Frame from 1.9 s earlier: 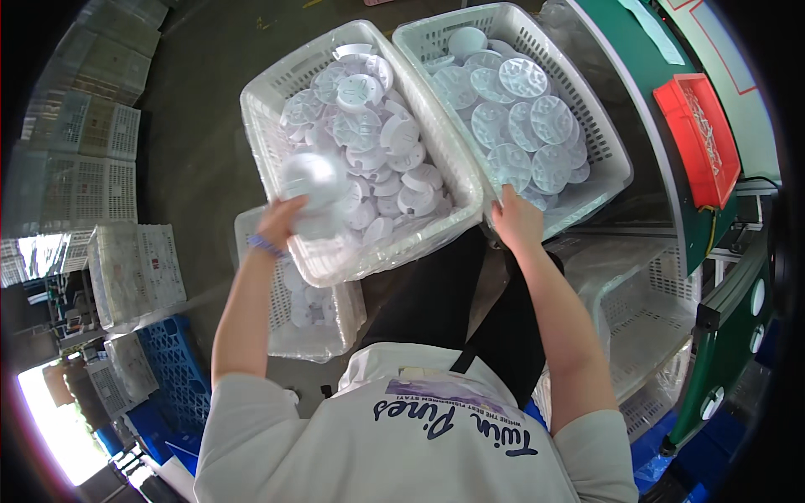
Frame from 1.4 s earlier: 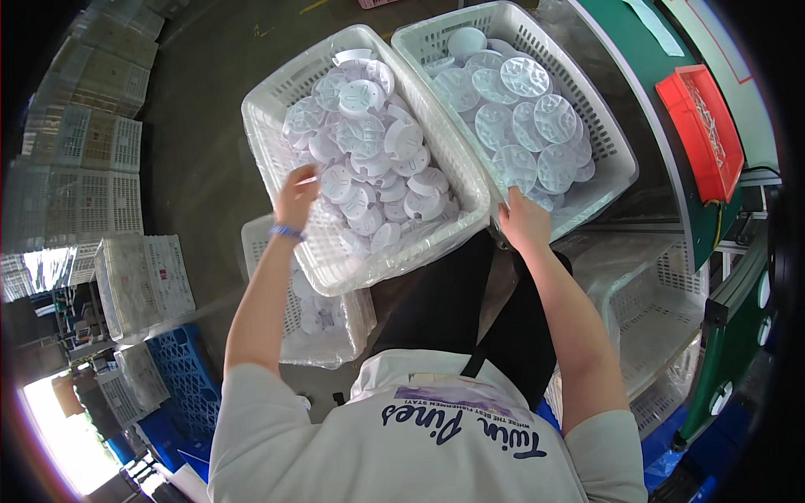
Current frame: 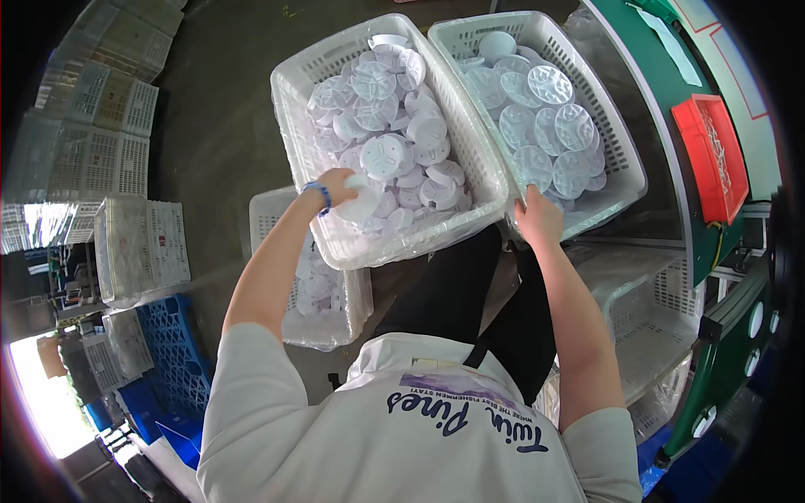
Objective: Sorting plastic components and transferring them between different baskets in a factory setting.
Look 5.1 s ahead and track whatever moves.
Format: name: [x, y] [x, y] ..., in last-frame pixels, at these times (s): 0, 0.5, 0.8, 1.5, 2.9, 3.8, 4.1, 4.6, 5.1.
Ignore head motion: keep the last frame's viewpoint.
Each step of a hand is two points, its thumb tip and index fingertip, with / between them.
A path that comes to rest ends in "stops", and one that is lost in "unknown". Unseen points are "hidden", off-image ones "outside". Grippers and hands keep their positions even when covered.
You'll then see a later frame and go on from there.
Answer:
bunch of white plastic discs: [358, 199] [373, 214] [345, 198] hidden hidden hidden hidden hidden hidden
bunch of white plastic discs: hidden hidden hidden hidden [368, 160] [399, 150] [262, 217] hidden hidden
bunch of white plastic discs: hidden hidden hidden hidden hidden hidden hidden [354, 166] [382, 153]
left hand: [354, 195]/[352, 180] [369, 212]/[355, 202] [330, 195]/[320, 182] [379, 161]/[359, 141] [333, 177]/[328, 161] [384, 166]/[356, 149] [255, 224]/[241, 200] [378, 181]/[371, 162] [384, 151]/[357, 146]

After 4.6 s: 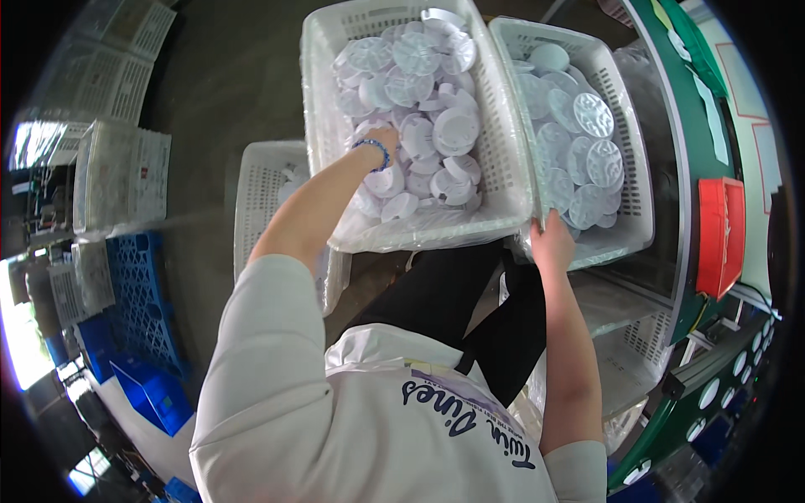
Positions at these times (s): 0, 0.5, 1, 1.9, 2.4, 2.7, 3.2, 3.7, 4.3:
bunch of white plastic discs: [380, 136] [414, 131] [295, 239] hidden hidden hidden hidden hidden hidden
bunch of white plastic discs: hidden hidden hidden [383, 135] [385, 189] [371, 160] hidden hidden hidden
left hand: [401, 158]/[398, 137] [418, 131]/[389, 117] [322, 165]/[322, 142] [378, 130]/[382, 128] [379, 184]/[388, 185] [356, 166]/[367, 143] [355, 159]/[362, 141] [391, 177]/[399, 155] [414, 150]/[407, 150]

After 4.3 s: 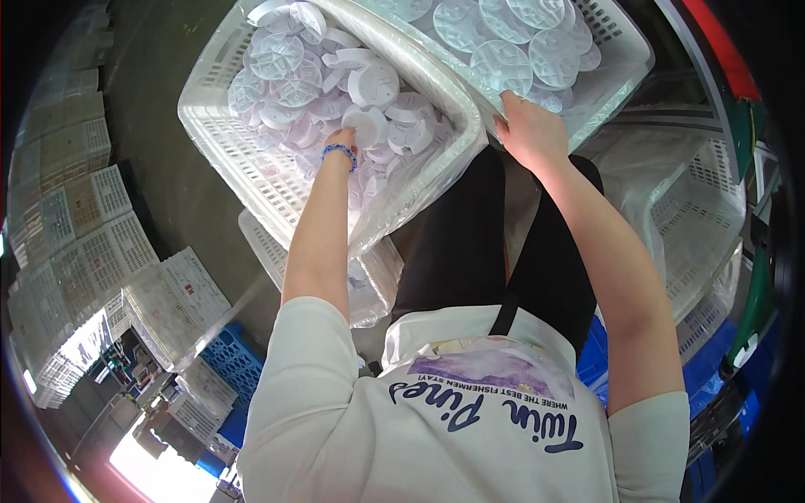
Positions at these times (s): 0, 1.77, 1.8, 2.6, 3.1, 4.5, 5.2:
clear ribbed plastic disc: [298, 83] [289, 62] [287, 63] [325, 141] [300, 143] hidden hidden
bunch of white plastic discs: hidden hidden hidden hidden hidden [244, 81] [217, 185]
left hand: [351, 129]/[348, 132] [305, 69]/[271, 93] [302, 72]/[269, 92] [306, 145]/[307, 145] [290, 148]/[280, 144] [245, 81]/[234, 84] [209, 195]/[199, 180]

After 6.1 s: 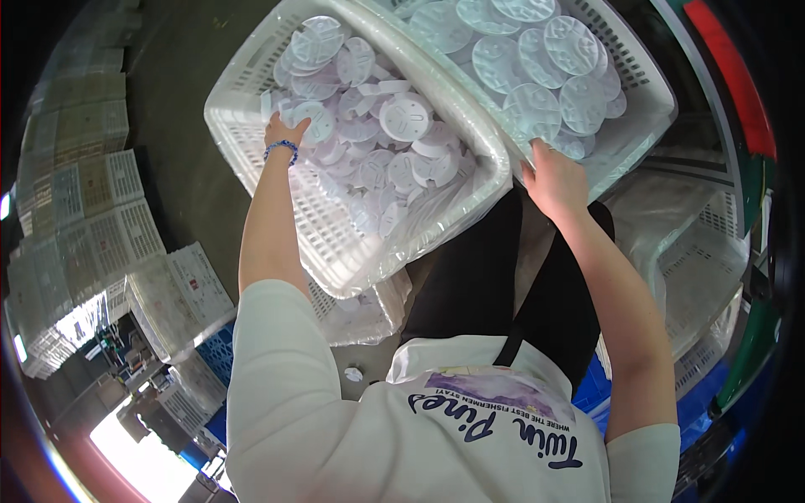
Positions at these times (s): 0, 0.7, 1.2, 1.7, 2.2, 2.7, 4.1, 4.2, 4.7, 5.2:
bunch of white plastic discs: [311, 123] [310, 125] [239, 169] hidden hidden hidden hidden hidden hidden hidden
bunch of white plastic discs: [405, 117] [405, 117] [405, 117] [405, 117] [403, 116] [409, 116] [394, 149] [389, 142] [403, 132] [363, 154]
left hand: [307, 121]/[278, 110] [306, 128]/[288, 119] [220, 172]/[231, 162] [282, 242]/[279, 237] [411, 127]/[390, 131] [414, 123]/[390, 118] [396, 146]/[373, 149] [401, 146]/[377, 136] [425, 160]/[418, 127] [366, 162]/[349, 162]

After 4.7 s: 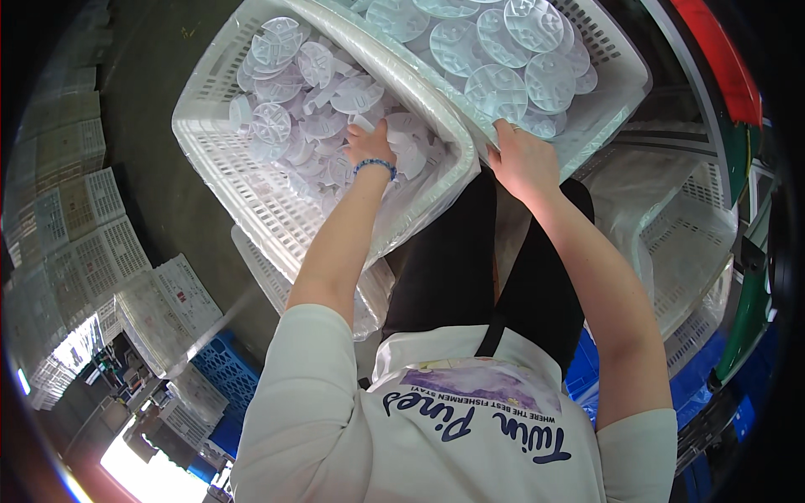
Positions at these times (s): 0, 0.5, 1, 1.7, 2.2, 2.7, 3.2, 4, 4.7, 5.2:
bunch of white plastic discs: [366, 128] [326, 154] hidden hidden hidden hidden hidden hidden hidden hidden
bunch of white plastic discs: hidden hidden [402, 163] [417, 144] [417, 142] [242, 289] hidden hidden hidden hidden
bunch of white plastic discs: hidden hidden hidden hidden hidden [367, 172] [367, 172] [316, 172] [256, 287] [465, 302]
left hand: [392, 153]/[382, 121] [331, 162]/[315, 164] [250, 261]/[242, 251] [423, 169]/[412, 133] [421, 152]/[421, 138] [230, 283]/[231, 268] [352, 178]/[344, 157] [312, 178]/[291, 162] [253, 282]/[247, 265] [449, 314]/[483, 317]
right hand: [495, 150]/[504, 135] [491, 148]/[502, 132] [498, 138]/[509, 115] [496, 149]/[506, 131] [493, 151]/[503, 135] [496, 142]/[507, 124] [493, 146]/[505, 132] [495, 146]/[505, 130] [497, 141]/[508, 119] [490, 141]/[507, 135]

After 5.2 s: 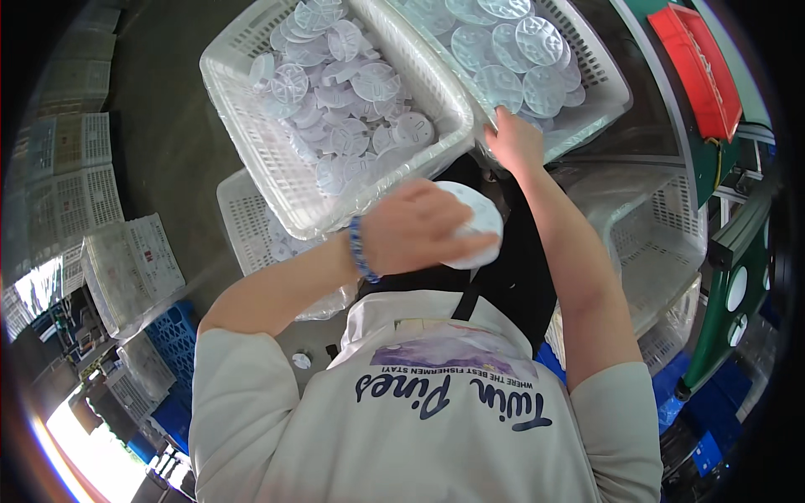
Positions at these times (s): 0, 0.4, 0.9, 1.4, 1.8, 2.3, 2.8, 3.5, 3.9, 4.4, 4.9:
bunch of white plastic discs: hidden hidden hidden [350, 158] [349, 147] [234, 249] hidden hidden hidden hidden hidden
bunch of white plastic discs: hidden hidden hidden hidden hidden hidden [345, 137] [363, 142] [222, 151] hidden hidden
left hand: [442, 249]/[480, 239] [257, 246]/[253, 215] [359, 169]/[337, 146] [364, 170]/[350, 160] [344, 157]/[346, 147] [218, 247]/[214, 234] [340, 149]/[330, 136] [364, 146]/[353, 134] [238, 164]/[222, 161] [331, 154]/[327, 140] [399, 172]/[400, 159]

